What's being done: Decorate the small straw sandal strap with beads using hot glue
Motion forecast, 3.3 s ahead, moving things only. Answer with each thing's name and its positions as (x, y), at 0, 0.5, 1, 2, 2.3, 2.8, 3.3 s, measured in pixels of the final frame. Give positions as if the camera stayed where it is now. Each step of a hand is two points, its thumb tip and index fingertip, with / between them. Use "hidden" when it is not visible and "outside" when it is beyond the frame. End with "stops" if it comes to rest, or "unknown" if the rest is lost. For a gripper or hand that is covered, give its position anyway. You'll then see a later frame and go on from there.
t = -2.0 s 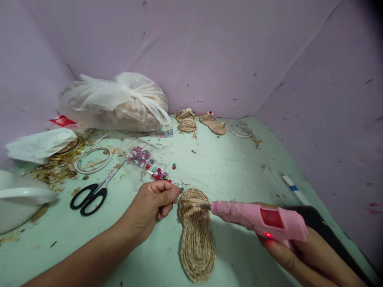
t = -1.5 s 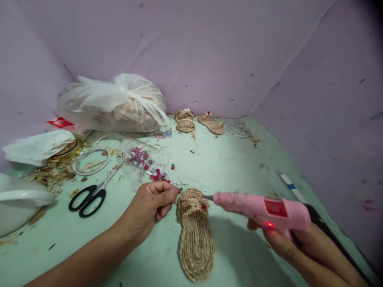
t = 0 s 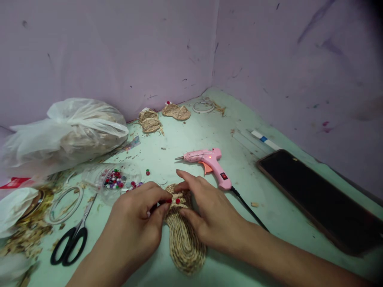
left hand: (168, 202)/(174, 208) (170, 204)/(175, 210) (155, 203)/(160, 201) (161, 207)/(168, 209) stops
right hand: (186, 210)/(175, 173) (186, 210)/(175, 173) (188, 198)/(180, 195) (175, 199)/(164, 203) (173, 201)/(166, 206) (168, 204)/(165, 208) (168, 202)/(167, 207)

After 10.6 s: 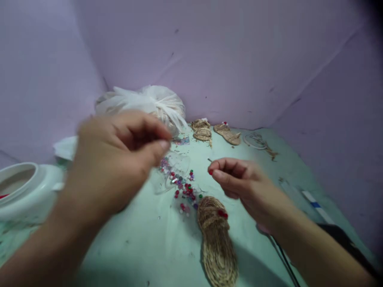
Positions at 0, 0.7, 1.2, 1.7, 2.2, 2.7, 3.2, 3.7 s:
pink hot glue gun: (262, 228) (262, 228) (262, 228) (262, 228) (262, 228) (259, 192) (299, 194) (281, 219)
red bead: (211, 171) (218, 192) (219, 191) hidden hidden hidden hidden (205, 195)
left hand: (171, 149)/(172, 144) (218, 192)/(215, 196) (227, 191)/(213, 194) (232, 196)/(214, 202) (212, 177)/(201, 179) (205, 193)/(197, 192) (204, 192)/(196, 193) (211, 198)/(200, 195)
right hand: (209, 172)/(209, 175) (230, 190)/(221, 202) (228, 197)/(217, 195) (225, 200)/(217, 202) (272, 190)/(271, 195) (258, 210)/(264, 211) (286, 215)/(267, 205) (278, 238)/(256, 236)

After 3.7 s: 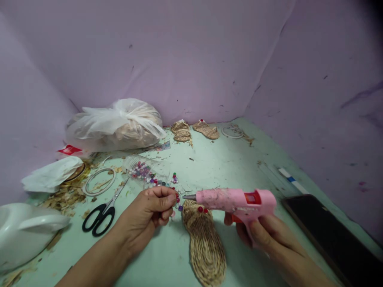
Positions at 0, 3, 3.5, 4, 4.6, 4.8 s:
pink hot glue gun: (244, 203) hidden (249, 185) (236, 182) stops
red bead: (178, 197) hidden hidden (190, 199) (194, 207) (194, 208)
left hand: (181, 199)/(175, 198) (179, 201)/(180, 203) (186, 207)/(193, 212) (192, 202)/(187, 206) (198, 206)/(192, 216) (198, 208)/(185, 226)

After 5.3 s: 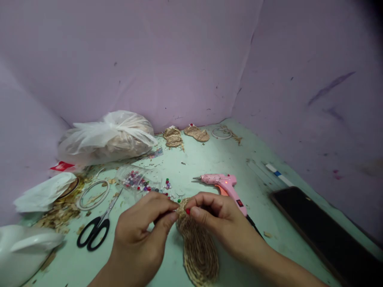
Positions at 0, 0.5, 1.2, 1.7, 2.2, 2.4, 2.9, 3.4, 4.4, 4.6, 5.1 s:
woven straw sandal: (197, 244) (197, 244) (199, 242) (200, 243) (199, 242) (200, 241) (199, 241) (199, 241) (200, 263) (201, 265) (203, 265)
red bead: (191, 212) (191, 212) (191, 212) (191, 212) (191, 212) (191, 212) (191, 212) (191, 212) (192, 225) (192, 227) (187, 230)
red bead: (180, 212) (180, 213) (185, 211) (188, 210) (188, 212) (188, 212) (187, 213) (187, 213) (191, 230) (189, 231) (184, 234)
left hand: (173, 214)/(180, 216) (177, 215)/(183, 223) (185, 212)/(191, 218) (188, 213)/(192, 215) (183, 212)/(187, 219) (182, 212)/(187, 219) (178, 211)/(183, 215) (176, 206)/(184, 210) (176, 237)/(181, 248) (178, 241)/(185, 254) (178, 242)/(185, 251)
right hand: (188, 209)/(187, 215) (198, 213)/(191, 209) (203, 223)/(193, 196) (202, 223)/(193, 196) (203, 221)/(195, 196) (203, 216)/(195, 197) (204, 213)/(198, 198) (205, 211)/(200, 200) (216, 236)/(204, 234) (203, 234)/(195, 232) (193, 227)/(196, 226)

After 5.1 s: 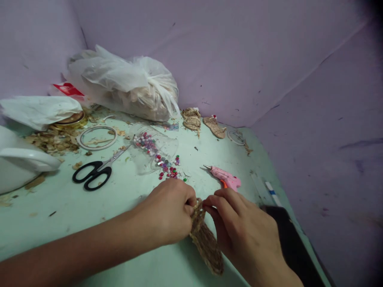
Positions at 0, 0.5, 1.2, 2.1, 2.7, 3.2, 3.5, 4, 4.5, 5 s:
woven straw sandal: (204, 238) (194, 232) (199, 232) stops
left hand: (187, 213)/(193, 223) (176, 203)/(183, 210) (186, 203)/(188, 215) (186, 201)/(187, 210) (188, 199)/(186, 205) (189, 201)/(185, 214) (187, 202)/(184, 213) (189, 200)/(186, 213) (188, 201)/(185, 210) (188, 201)/(189, 214)
right hand: (209, 205)/(207, 206) (206, 212)/(204, 192) (199, 213)/(203, 188) stops

